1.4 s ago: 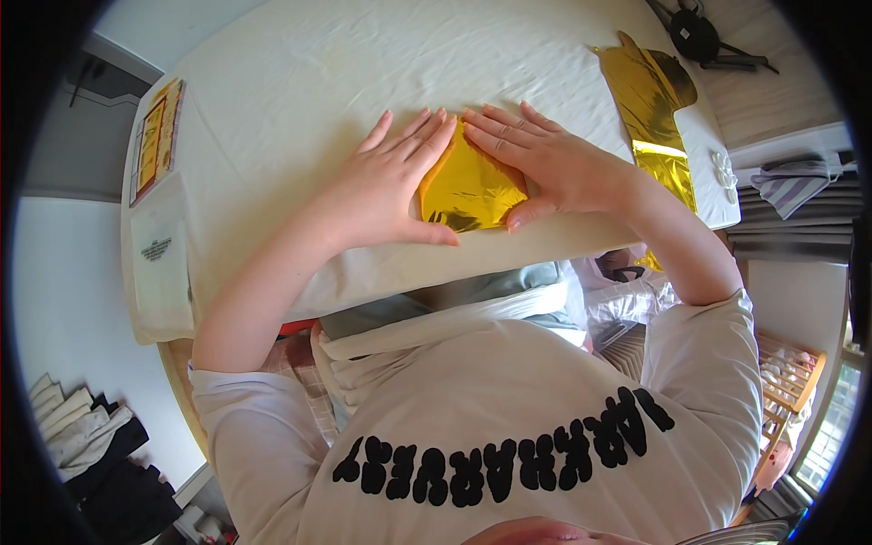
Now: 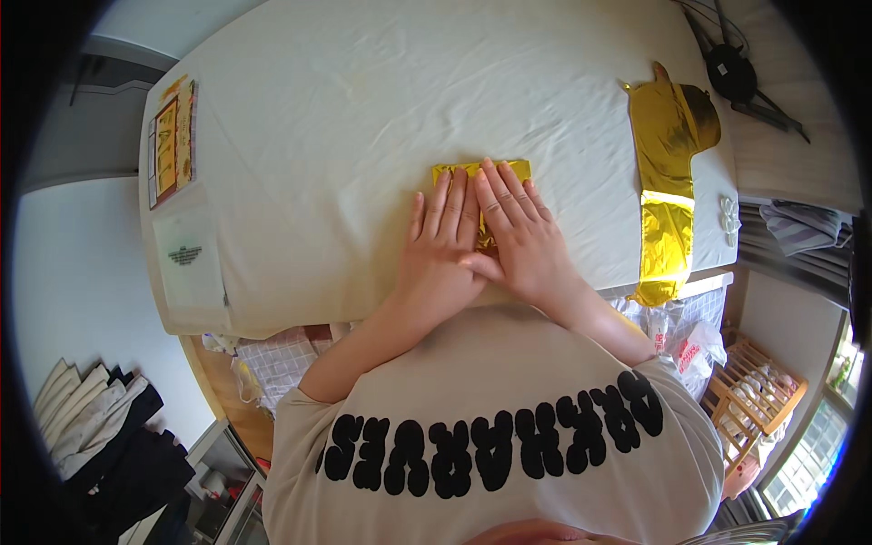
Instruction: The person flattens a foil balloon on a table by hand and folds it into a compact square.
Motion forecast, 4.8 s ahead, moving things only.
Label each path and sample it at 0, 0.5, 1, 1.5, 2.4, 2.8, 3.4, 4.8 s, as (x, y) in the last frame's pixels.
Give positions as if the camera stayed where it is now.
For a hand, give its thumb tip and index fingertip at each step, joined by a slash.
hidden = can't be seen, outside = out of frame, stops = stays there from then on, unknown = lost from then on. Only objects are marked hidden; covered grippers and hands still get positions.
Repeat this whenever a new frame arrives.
folded gold foil balloon: (481, 211) (483, 214) (484, 210) (484, 209) (488, 210) (459, 205) (429, 206) hidden
left hand: (486, 241)/(468, 180) (449, 255)/(454, 182) (446, 256)/(454, 169) (461, 249)/(453, 160) (449, 260)/(454, 162) (437, 248)/(448, 149) (449, 219)/(433, 154) unknown
right hand: (457, 262)/(483, 177) (457, 260)/(479, 175) (453, 274)/(481, 172) (484, 229)/(486, 160) (535, 256)/(496, 170) (483, 265)/(482, 175) (474, 264)/(479, 215) (488, 172)/(471, 141)

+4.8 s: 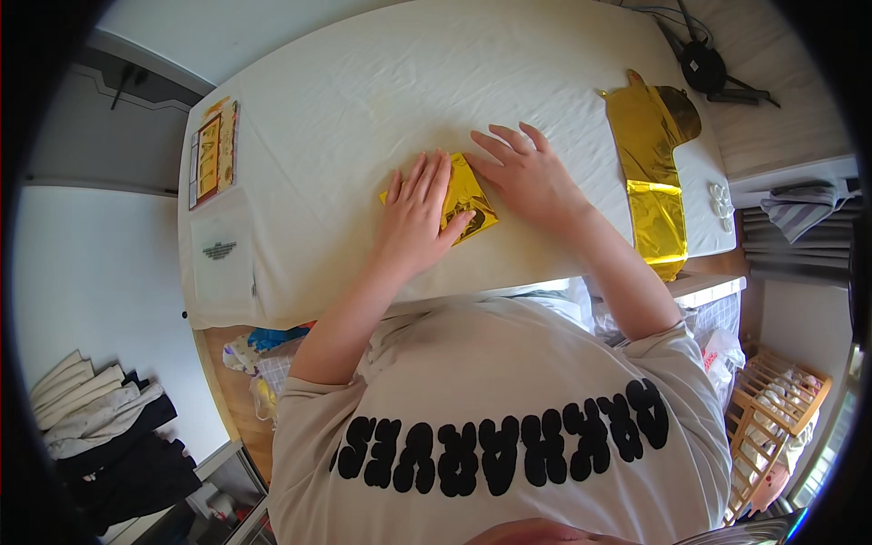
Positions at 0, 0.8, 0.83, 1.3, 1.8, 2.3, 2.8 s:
right hand: (488, 176)/(472, 152) (488, 178)/(471, 171) (489, 178)/(472, 171) (489, 181)/(469, 172) (496, 181)/(471, 163) (484, 216)/(466, 173) (494, 255)/(481, 233)

